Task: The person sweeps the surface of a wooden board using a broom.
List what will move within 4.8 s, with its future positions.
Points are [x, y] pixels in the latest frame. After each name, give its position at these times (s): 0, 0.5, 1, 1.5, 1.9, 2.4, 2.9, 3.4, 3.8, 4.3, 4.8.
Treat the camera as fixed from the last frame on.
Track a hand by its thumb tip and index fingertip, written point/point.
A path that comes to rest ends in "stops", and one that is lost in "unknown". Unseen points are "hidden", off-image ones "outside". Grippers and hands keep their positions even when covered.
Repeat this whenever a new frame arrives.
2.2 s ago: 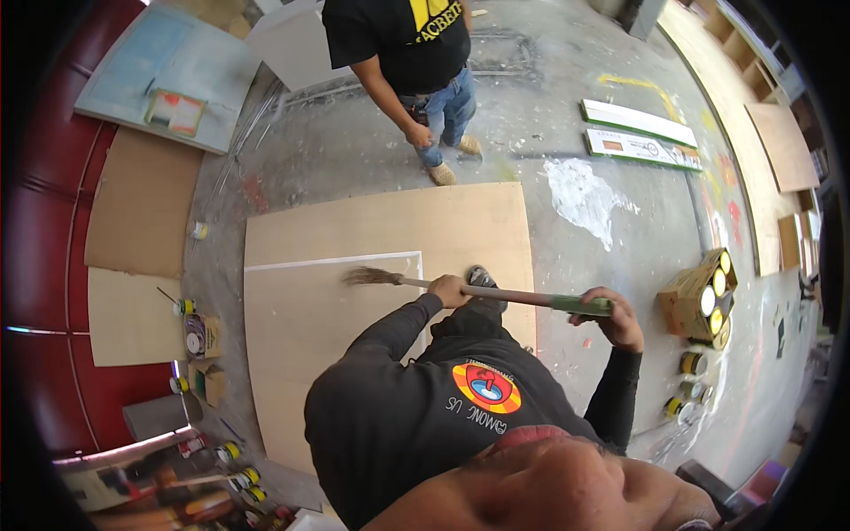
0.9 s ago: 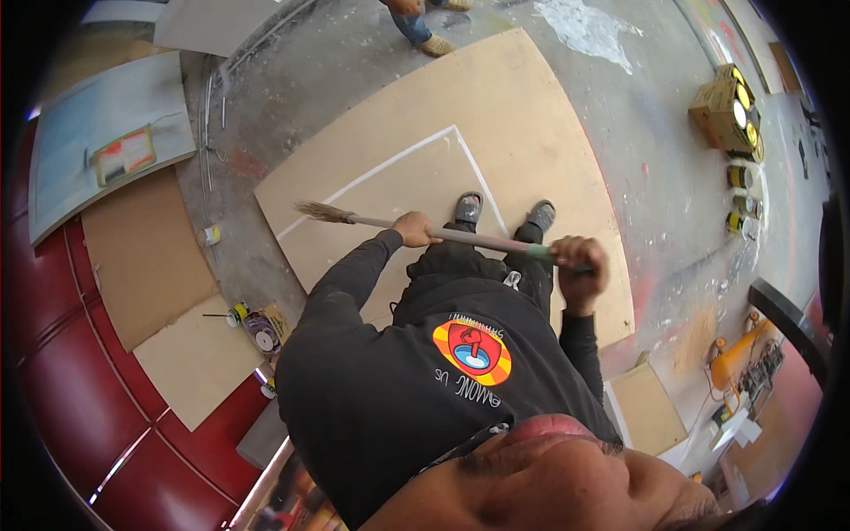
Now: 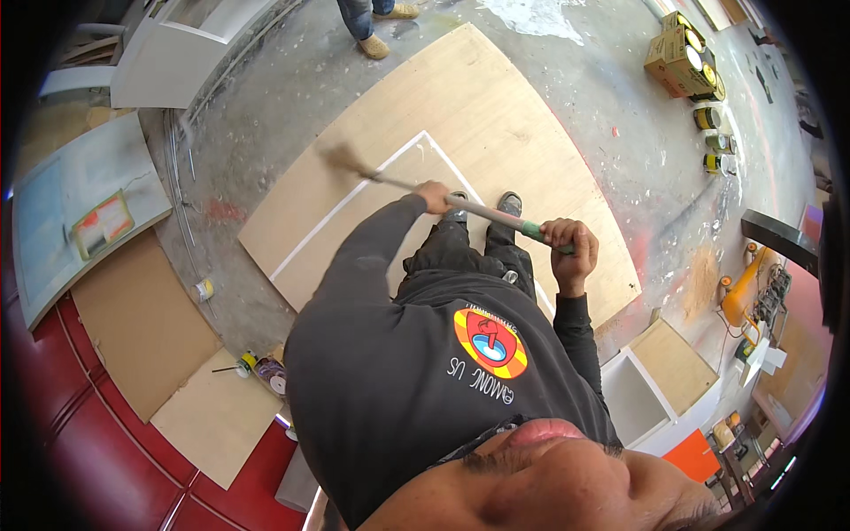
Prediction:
broom with green-tipped handle: [452, 200] [522, 166] [391, 226] [527, 213] [444, 263] [448, 242] [333, 269] [326, 274] [372, 286] [334, 296] [393, 282]
left hand: [455, 208]/[446, 199] [524, 166]/[519, 161] [393, 226]/[383, 223] [520, 202]/[514, 193] [448, 259]/[440, 251] [457, 231]/[451, 224] [361, 260]/[356, 255] [349, 264]/[344, 260] [402, 272]/[397, 267] [351, 282]/[347, 277] [426, 254]/[422, 247]
right hand: [589, 231]/[572, 244] [699, 333]/[668, 324] [506, 222]/[500, 244] [658, 351]/[639, 348] [552, 305]/[542, 314] [624, 355]/[608, 355] [385, 305]/[379, 309] [455, 316]/[449, 319] [464, 375]/[453, 365] [437, 343]/[436, 348] [446, 419]/[453, 408]

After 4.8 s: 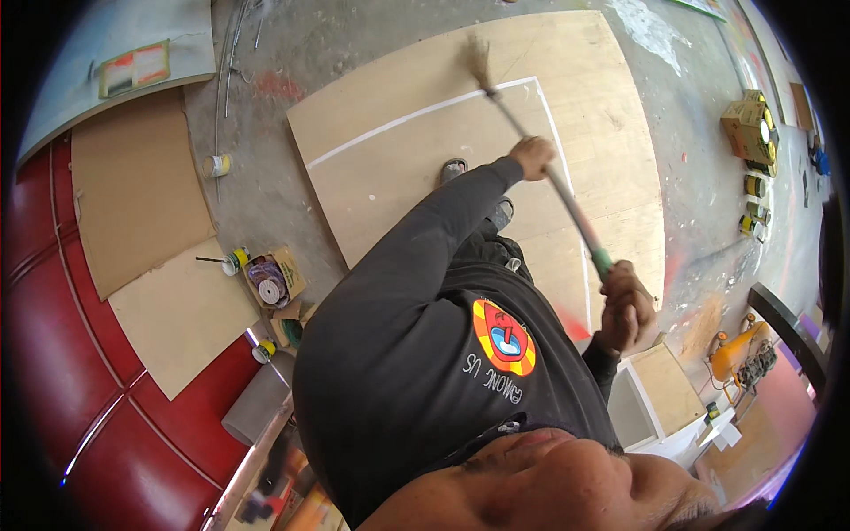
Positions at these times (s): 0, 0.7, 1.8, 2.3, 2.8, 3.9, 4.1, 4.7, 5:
broom with green-tipped handle: [545, 167] [415, 191] [333, 202] [477, 163] [402, 170] [530, 195] [534, 183] [536, 129] [542, 87]
left hand: [546, 172]/[544, 162] [406, 193]/[401, 189] [349, 201]/[346, 197] [494, 165]/[493, 158] [427, 172]/[424, 163] [516, 208]/[520, 203] [514, 198]/[516, 199] [487, 73]/[499, 70] outside
right hand: [634, 311]/[620, 309] [563, 206]/[553, 212] [406, 235]/[415, 244] [580, 356]/[568, 353] [431, 255]/[436, 264] [527, 287]/[526, 241] [484, 245]/[516, 223] [519, 144]/[511, 142] [529, 85]/[528, 88]

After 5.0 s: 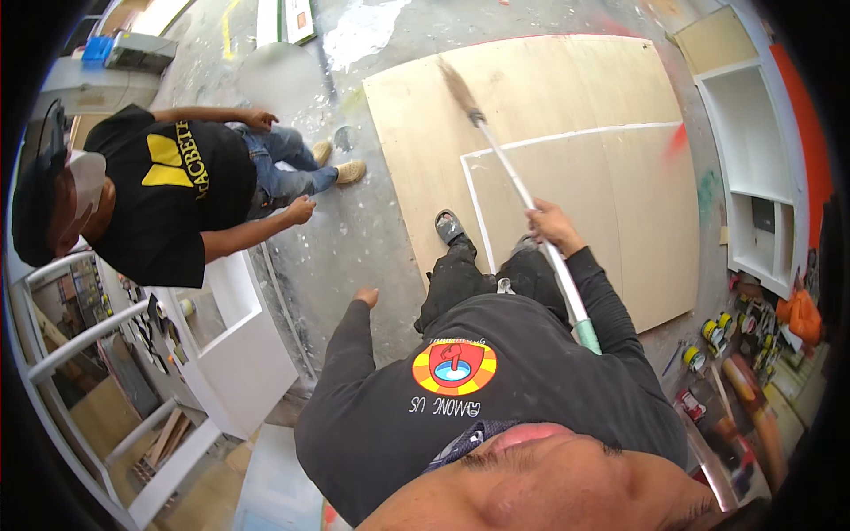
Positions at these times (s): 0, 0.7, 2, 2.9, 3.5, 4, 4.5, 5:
broom with green-tipped handle: [526, 199] [602, 317] [498, 306] [468, 429] [444, 428] [458, 346] [453, 420] [474, 350]
left hand: [378, 288]/[373, 291] [363, 250]/[361, 252] [385, 253]/[380, 251] [412, 245]/[408, 241] [437, 266]/[434, 259] [414, 263]/[409, 258] [395, 246]/[389, 242] [417, 253]/[412, 249]
right hand: [529, 214]/[526, 211] [606, 309]/[603, 308] [491, 343]/[496, 330] [463, 435]/[463, 429] [429, 436]/[431, 431] [443, 385]/[451, 371] [431, 446]/[434, 440] [438, 416]/[451, 403]

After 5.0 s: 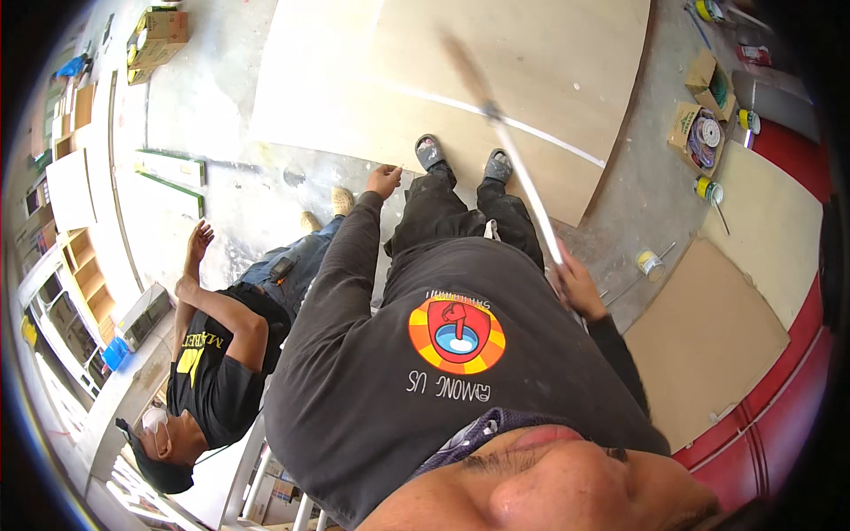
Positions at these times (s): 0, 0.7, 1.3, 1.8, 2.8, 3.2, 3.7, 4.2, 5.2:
broom with green-tipped handle: [521, 175] [582, 201] [557, 146] [503, 130] [456, 108] [553, 116] [611, 128] [493, 59] [454, 1]
left hand: [401, 167]/[399, 170] [375, 201]/[372, 205] [399, 185]/[395, 185] [366, 211]/[364, 212] [390, 170]/[383, 167] [344, 162]/[344, 165] [366, 96]/[365, 101] [384, 98]/[379, 102] [379, 78]/[375, 82]
right hand: [561, 267]/[560, 244] [583, 218]/[578, 213] [557, 169]/[560, 146] [501, 138]/[497, 135] [459, 119]/[452, 103] [548, 117]/[545, 115] [610, 148]/[608, 140] [497, 65]/[494, 57] [457, 8]/outside

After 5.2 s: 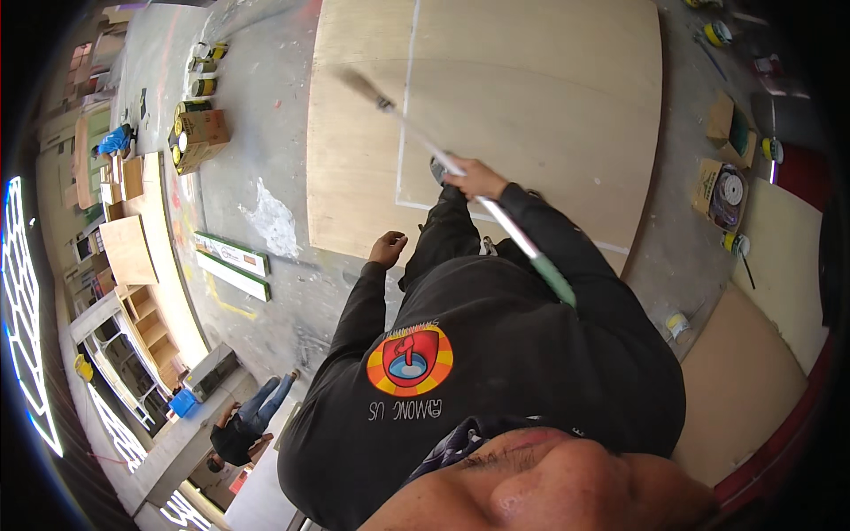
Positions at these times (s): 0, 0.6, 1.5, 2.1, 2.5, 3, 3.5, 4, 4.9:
broom with green-tipped handle: [452, 167] [612, 161] [564, 120] [576, 95] [442, 68] [622, 86] [454, 32] [632, 96] [585, 53]
left hand: [404, 239]/[401, 238] [359, 201]/[361, 205] [380, 156]/[378, 161] [406, 128]/[404, 132] [386, 99]/[384, 103] [371, 88]/[373, 95] [374, 81]/[374, 87] [396, 87]/[394, 94] [400, 70]/[396, 77]
right hand: [454, 179]/[449, 159] [604, 156]/[604, 155] [560, 123]/[556, 126] [580, 109]/[579, 99] [445, 79]/[443, 74] [617, 77]/[616, 77] [453, 33]/[453, 30] [632, 90]/[627, 91] [583, 45]/[579, 46]

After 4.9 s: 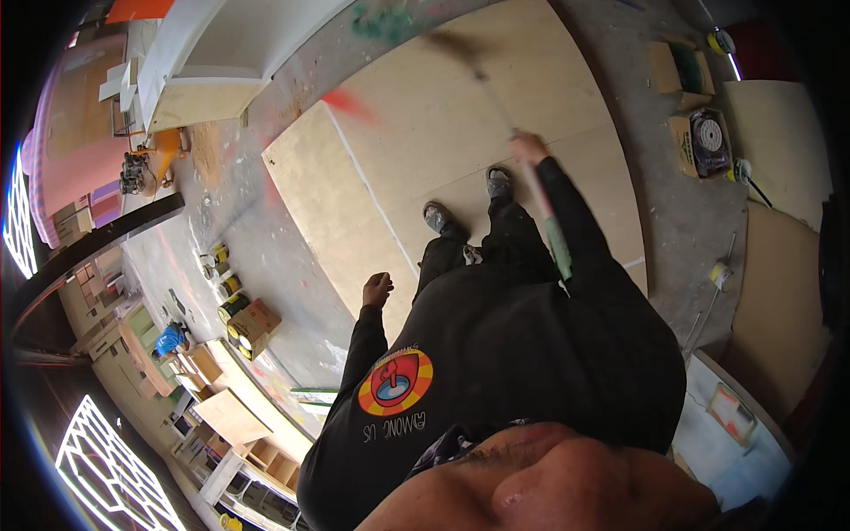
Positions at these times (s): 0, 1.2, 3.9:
broom with green-tipped handle: [522, 149] [591, 168] [302, 208]
left hand: [390, 271]/[390, 272] [400, 254]/[400, 257] [301, 297]/[305, 299]
right hand: [516, 142]/[513, 143] [598, 190]/[598, 173] [303, 217]/[305, 215]

